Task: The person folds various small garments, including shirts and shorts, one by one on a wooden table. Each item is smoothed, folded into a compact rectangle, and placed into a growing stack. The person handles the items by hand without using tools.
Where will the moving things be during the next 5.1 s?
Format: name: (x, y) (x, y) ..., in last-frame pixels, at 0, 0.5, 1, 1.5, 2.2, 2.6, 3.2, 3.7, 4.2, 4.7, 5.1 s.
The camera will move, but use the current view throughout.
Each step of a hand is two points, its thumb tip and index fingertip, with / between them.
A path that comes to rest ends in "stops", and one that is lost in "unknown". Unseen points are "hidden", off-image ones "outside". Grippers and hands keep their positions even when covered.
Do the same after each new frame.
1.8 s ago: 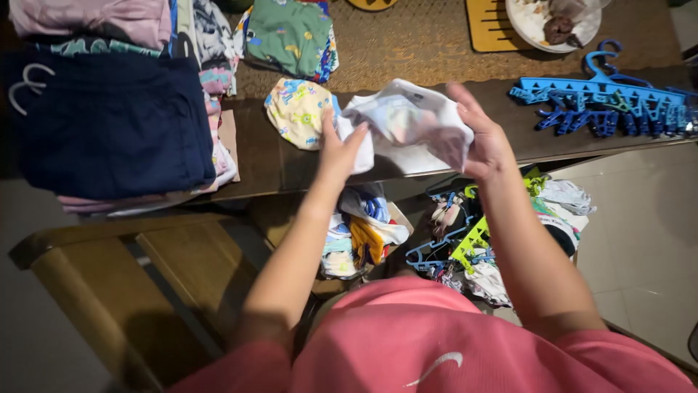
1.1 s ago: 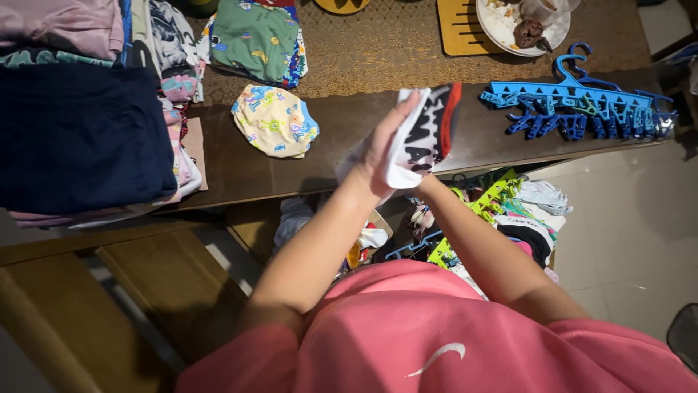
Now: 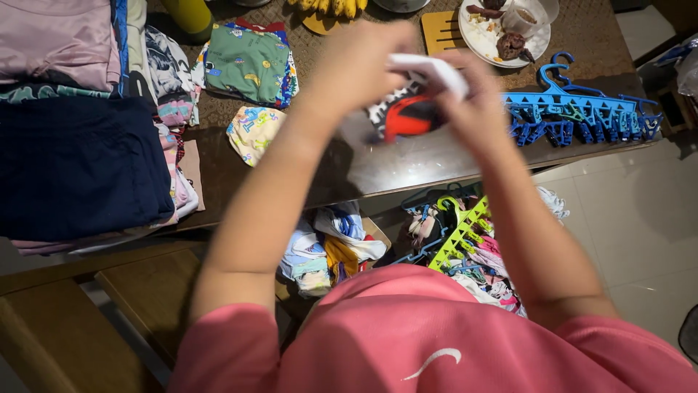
white lettered cartoon-car shirt: (414, 98) (439, 57) (446, 95) (407, 38) (385, 135) (379, 118) (394, 129) (288, 12) (236, 48) (247, 64) (247, 64)
left hand: (399, 76)/(403, 57) outside/(373, 15) (357, 81)/(372, 75) (327, 53)/(315, 42) (337, 168)/(332, 167) (360, 134)/(345, 113) (383, 155)/(385, 144) (273, 128)/(264, 115) (255, 149)/(241, 137) (304, 188)/(312, 186) (328, 201)/(333, 200)
right hand: (438, 94)/(434, 60) (515, 23)/(511, 17) (549, 7)/(530, 6) outside (442, 156)/(439, 151) (400, 135)/(407, 106) (369, 142)/(379, 136) (317, 33)/(309, 33) (290, 69)/(289, 62) (325, 112)/(331, 100) (361, 212)/(354, 214)

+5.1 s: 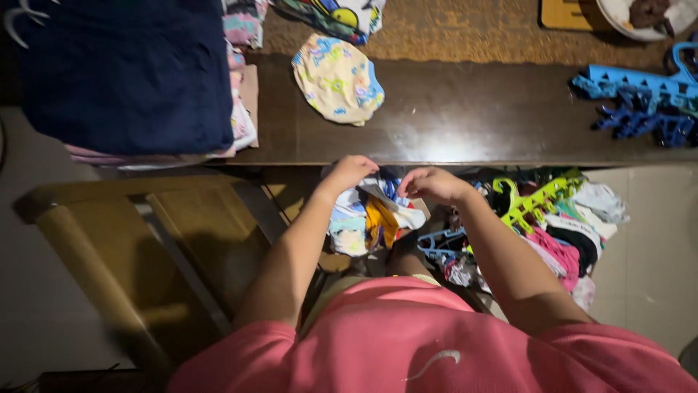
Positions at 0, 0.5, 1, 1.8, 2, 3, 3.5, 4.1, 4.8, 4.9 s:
gray Batman shirt: (399, 210) (399, 210) (373, 205) (504, 120) (508, 121) (536, 93) (493, 118) (568, 104) (497, 149) (517, 128)
left hand: (375, 166)/(379, 166) (366, 195)/(365, 184) (363, 203)/(364, 172) (467, 149)/(484, 106) (485, 100)/(488, 99) (533, 28)/(580, 50) (491, 69)/(499, 85) (511, 57)/(531, 81) (493, 40)/(507, 60) (506, 22)/(518, 33)
right hand: (411, 186)/(401, 187) (386, 228)/(380, 212) (384, 188)/(377, 183) (542, 89)/(526, 64) (524, 128)/(552, 75) (481, 116)/(443, 126) (529, 141)/(506, 116) (691, 73)/(647, 55) (508, 180)/(508, 183) (523, 193)/(518, 187)

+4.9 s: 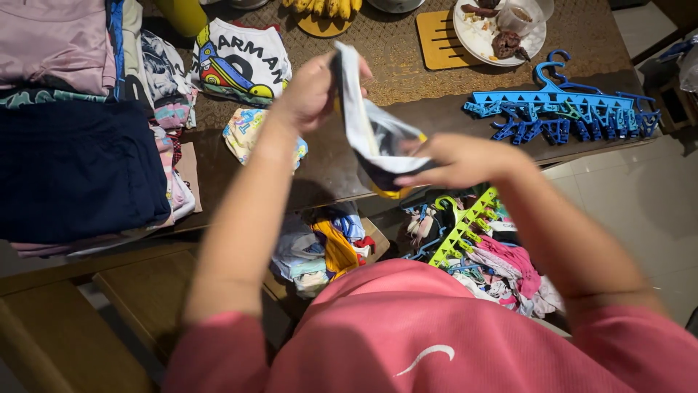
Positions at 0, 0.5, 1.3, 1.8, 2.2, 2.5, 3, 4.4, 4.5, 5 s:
gray Batman shirt: (376, 136) (397, 72) (383, 129) (377, 74) (381, 63) (387, 159) (386, 81) (375, 136) (376, 119) (404, 44)
left hand: (351, 66)/(365, 70) (330, 119)/(326, 109) (317, 123)/(313, 116) (334, 63)/(323, 73) (312, 117)/(304, 113) (322, 94)/(315, 92) (331, 117)/(333, 112) (336, 100)/(336, 89) (335, 91)/(335, 78) (340, 22)/(334, 4)
right hand: (409, 186)/(411, 184) (473, 93)/(482, 89) (451, 131)/(458, 124) (479, 72)/(497, 60) (488, 55)/(496, 55) (473, 90)/(486, 81) (460, 117)/(451, 114) (416, 93)/(416, 83) (425, 79)/(422, 69) (474, 26)/(465, 9)

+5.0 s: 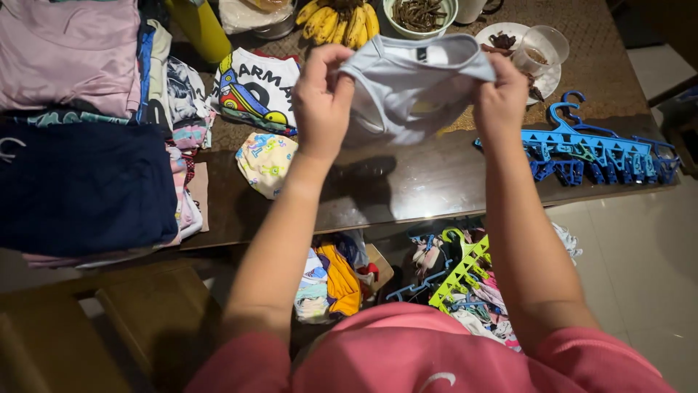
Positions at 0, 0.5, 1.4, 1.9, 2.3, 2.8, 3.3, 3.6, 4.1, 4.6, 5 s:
gray Batman shirt: (412, 90) (365, 124) (393, 163) (380, 163) (374, 114) (372, 176) (368, 151) (366, 150) (233, 62) (239, 126) (239, 126)
left hand: (352, 72)/(347, 57) (395, 153)/(406, 122) (338, 89)/(336, 43) (355, 116)/(355, 64) (332, 92)/(344, 78) (354, 219)/(352, 218) (350, 173)/(322, 155) (351, 163)/(349, 159) (223, 80)/(186, 63) (320, 228)/(326, 233) (322, 263)/(319, 251)
right hand: (481, 73)/(472, 58) (402, 130)/(402, 109) (494, 75)/(501, 31) (446, 91)/(438, 74) (444, 82)/(439, 73) (417, 207)/(420, 202) (399, 157)/(419, 144) (395, 147)/(395, 142) (306, 80)/(322, 50) (337, 187)/(333, 178) (355, 269)/(349, 261)

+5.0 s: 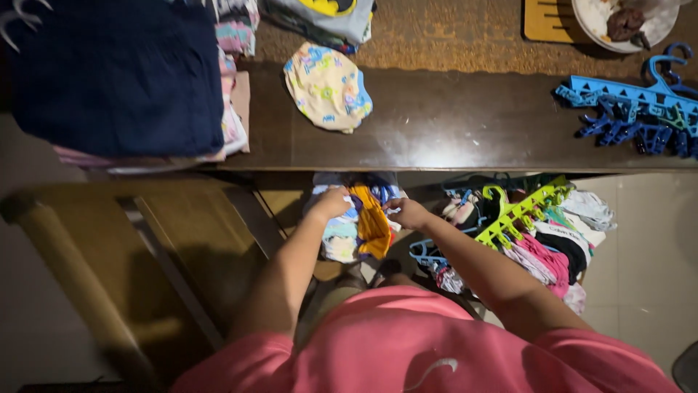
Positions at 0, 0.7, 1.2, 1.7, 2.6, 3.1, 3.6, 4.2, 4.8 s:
orange jersey with purple trim: (371, 222) (375, 222) (412, 207) (493, 120) (534, 92) (501, 159) (549, 60) (585, 29) (546, 66)
left hand: (353, 206)/(351, 193) (346, 219)/(350, 198) (383, 221)/(393, 185) (469, 142)/(481, 117) (524, 59)/(584, 59) (501, 92)/(513, 96) (434, 132)/(431, 122) outside outside
right hand: (389, 218)/(382, 209) (381, 235)/(378, 228) (428, 186)/(417, 173) (510, 153)/(529, 85) (512, 125)/(463, 121) (557, 208)/(539, 205) (611, 136)/(586, 128) outside (671, 44)/(680, 25)

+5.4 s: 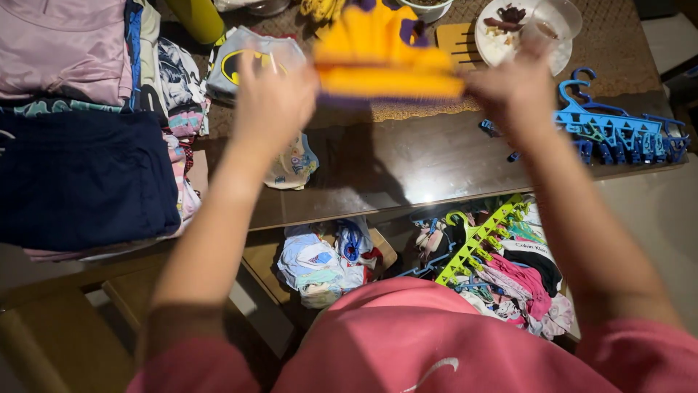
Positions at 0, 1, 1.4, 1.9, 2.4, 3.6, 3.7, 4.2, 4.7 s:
orange jersey with purple trim: (384, 57) (376, 155) (382, 149) (378, 143) (375, 130) (258, 61) (260, 62) (261, 61) (268, 73)
left hand: (302, 89)/(302, 82) (348, 216)/(359, 206) (337, 152)/(337, 142) (354, 168)/(326, 152) (342, 148)/(335, 132) (225, 77)/(215, 71) (234, 85)/(213, 86) (243, 87)/(219, 73) (335, 236)/(336, 243)
right hand: (472, 87)/(459, 81) (425, 201)/(407, 190) (428, 143)/(426, 139) (362, 163)/(367, 131) (386, 110)/(377, 113) (297, 49)/(312, 31) (297, 54)/(318, 36) (313, 86)/(318, 70) (359, 238)/(351, 238)

